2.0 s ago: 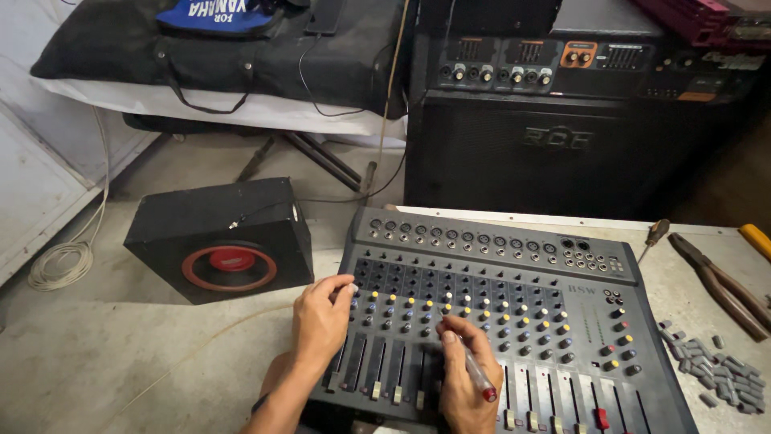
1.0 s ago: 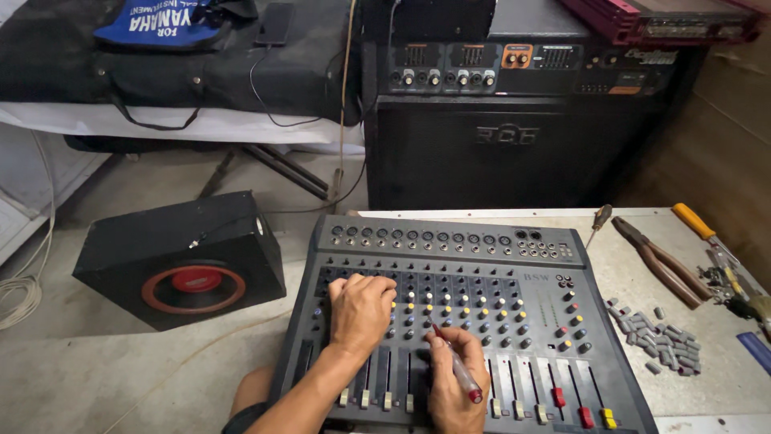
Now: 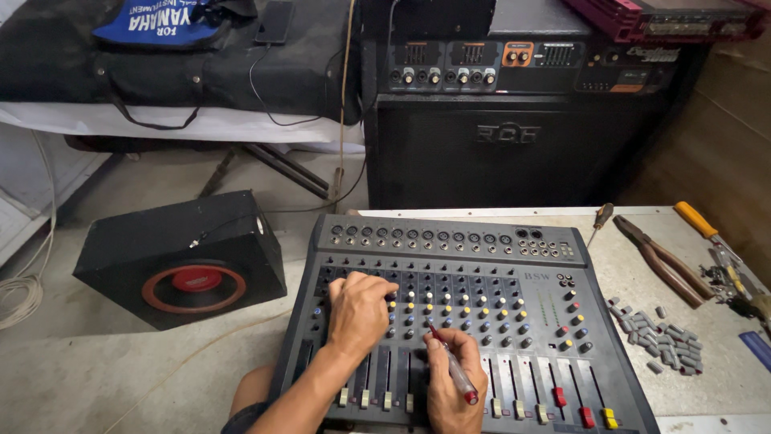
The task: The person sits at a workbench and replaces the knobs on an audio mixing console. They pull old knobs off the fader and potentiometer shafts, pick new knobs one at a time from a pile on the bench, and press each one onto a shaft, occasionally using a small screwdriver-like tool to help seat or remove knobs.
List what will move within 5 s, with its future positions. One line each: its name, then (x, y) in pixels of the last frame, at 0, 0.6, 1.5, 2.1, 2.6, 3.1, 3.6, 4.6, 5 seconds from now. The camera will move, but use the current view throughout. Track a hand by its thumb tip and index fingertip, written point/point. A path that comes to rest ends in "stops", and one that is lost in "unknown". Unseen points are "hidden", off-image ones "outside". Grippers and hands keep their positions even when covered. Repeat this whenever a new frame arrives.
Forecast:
clear screwdriver with red cap: (455, 370) (456, 370) (551, 397) (634, 416) (631, 418) (625, 420) (626, 414) (498, 417) (479, 426)
small gray knob: hidden hidden (661, 373) (661, 373) hidden hidden hidden (446, 346) (427, 346)
left hand: (382, 296)/(394, 289) (394, 294)/(395, 291) (494, 339)/(497, 326) (601, 379)/(606, 368) (623, 368)/(631, 364) (619, 370)/(617, 373) (624, 376)/(624, 367) (433, 345)/(436, 336) (414, 339)/(424, 331)
right hand: (436, 341)/(438, 334) (434, 341)/(438, 336) (540, 355)/(534, 350) (624, 399)/(660, 397) (619, 401)/(650, 399) (622, 407)/(642, 399) (625, 390)/(642, 390) (471, 377)/(468, 367) (449, 388)/(446, 367)

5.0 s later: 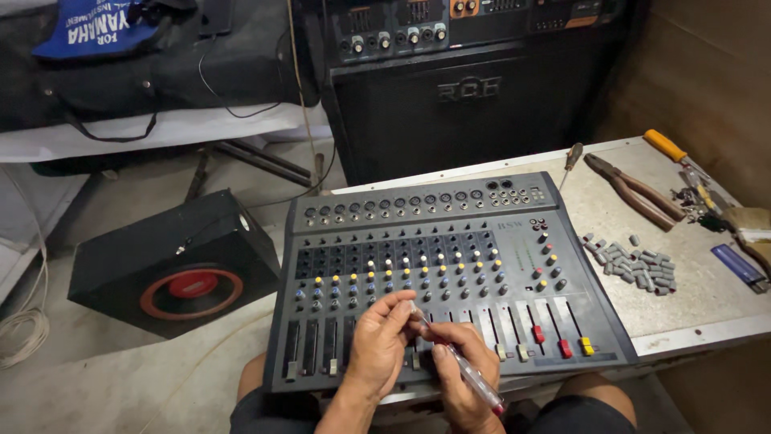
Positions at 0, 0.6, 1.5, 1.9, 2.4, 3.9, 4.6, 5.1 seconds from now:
clear screwdriver with red cap: (471, 375) (458, 364) stops
small gray knob: (414, 310) (426, 319) (438, 326) (440, 327) (435, 326) (432, 320) stops
left hand: (403, 306)/(412, 296) (417, 313)/(424, 307) (433, 328)/(440, 323) (437, 329)/(441, 320) (425, 324)/(433, 321) stops
right hand: (439, 345)/(434, 326) (426, 335)/(439, 318) (434, 332)/(449, 323) (435, 334)/(448, 322) (433, 332)/(447, 322) (435, 330)/(447, 322) stops

